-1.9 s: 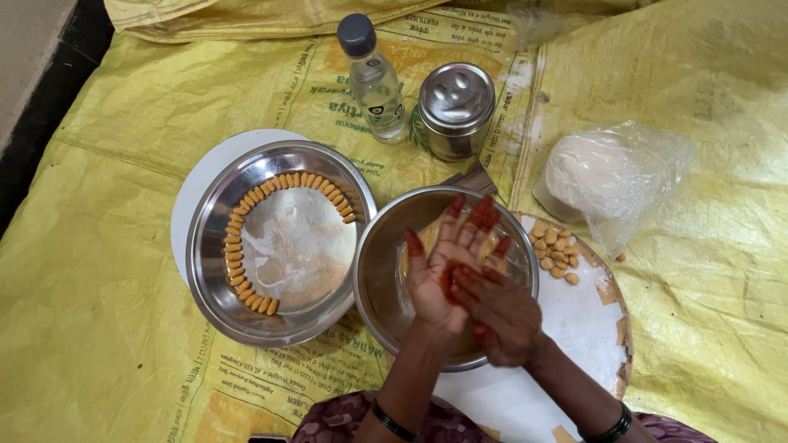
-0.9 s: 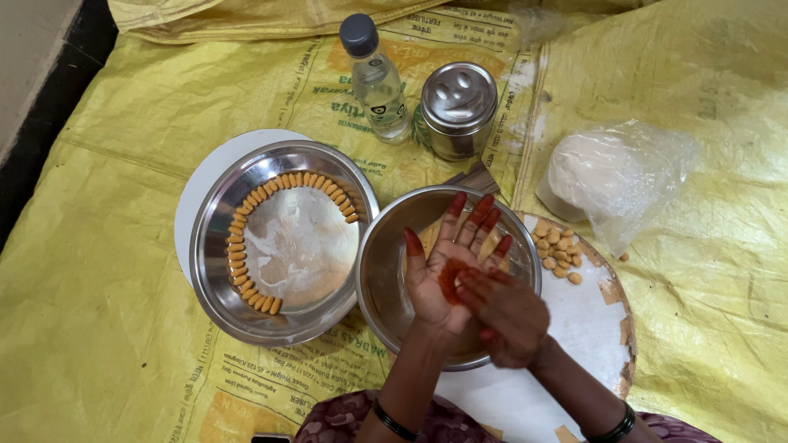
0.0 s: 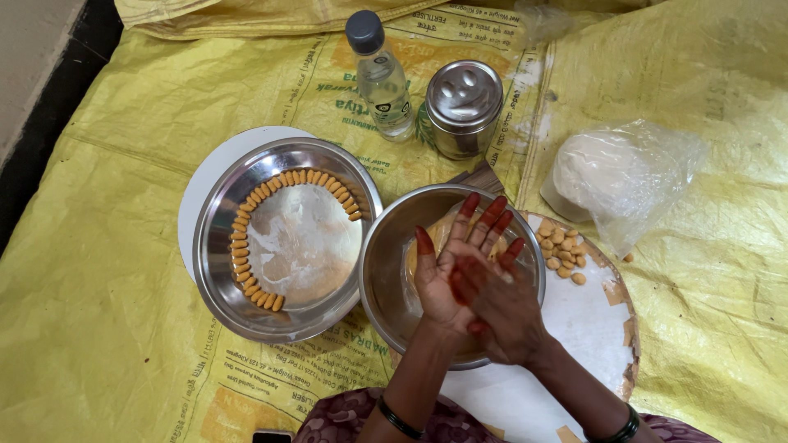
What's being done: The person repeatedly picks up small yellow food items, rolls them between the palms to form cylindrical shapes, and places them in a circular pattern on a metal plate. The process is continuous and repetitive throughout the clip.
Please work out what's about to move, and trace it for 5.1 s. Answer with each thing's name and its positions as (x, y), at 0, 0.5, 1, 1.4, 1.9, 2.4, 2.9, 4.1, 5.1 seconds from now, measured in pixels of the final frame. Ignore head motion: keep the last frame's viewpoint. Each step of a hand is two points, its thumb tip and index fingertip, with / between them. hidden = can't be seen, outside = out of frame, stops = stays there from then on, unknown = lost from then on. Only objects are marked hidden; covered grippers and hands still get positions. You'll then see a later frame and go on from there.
small yellow dough piece: (467, 270) (467, 269) (462, 272) (457, 275) (468, 276) (507, 261) hidden hidden hidden
left hand: (409, 229)/(475, 194) (406, 228)/(468, 192) (408, 227)/(471, 193) (406, 228)/(468, 192) (414, 228)/(477, 192) (432, 228)/(473, 197) (477, 242)/(490, 218) (489, 279)/(482, 254) (489, 303)/(481, 239)
right hand: (471, 313)/(462, 277) (488, 294)/(475, 264) (477, 306)/(465, 265) (469, 307)/(460, 267) (474, 283)/(475, 253) (508, 266)/(504, 248) (576, 231)/(574, 218) (560, 227)/(553, 216) (502, 265)/(495, 252)

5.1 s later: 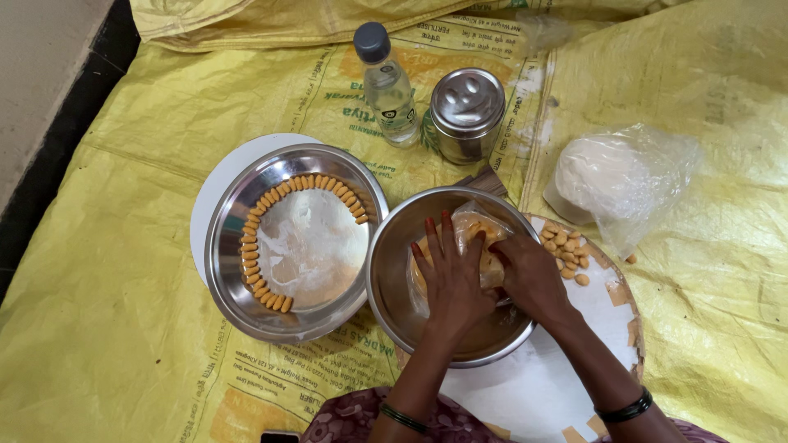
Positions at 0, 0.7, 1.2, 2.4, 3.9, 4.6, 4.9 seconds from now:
left hand: (488, 296)/(479, 234) (490, 294)/(485, 232) (500, 288)/(484, 230) (494, 252)/(491, 244) (495, 259)/(481, 236) stops

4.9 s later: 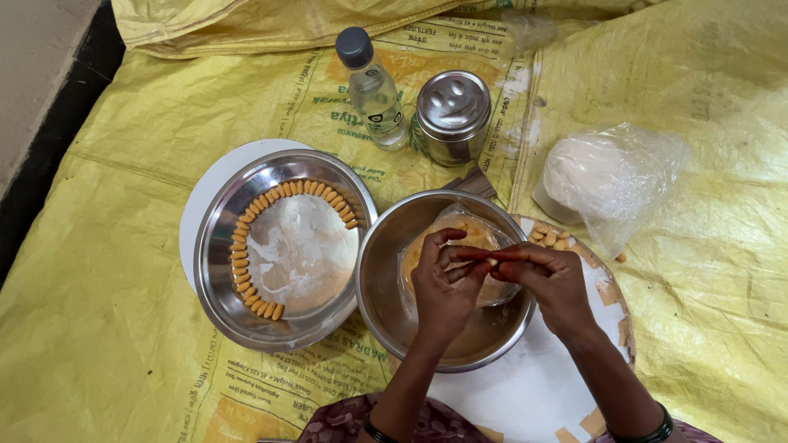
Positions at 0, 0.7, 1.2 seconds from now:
left hand: (486, 264)/(466, 234) (486, 261)/(475, 238) (397, 247)/(449, 206)
right hand: (506, 269)/(498, 254) (501, 262)/(499, 243) (462, 304)/(454, 273)

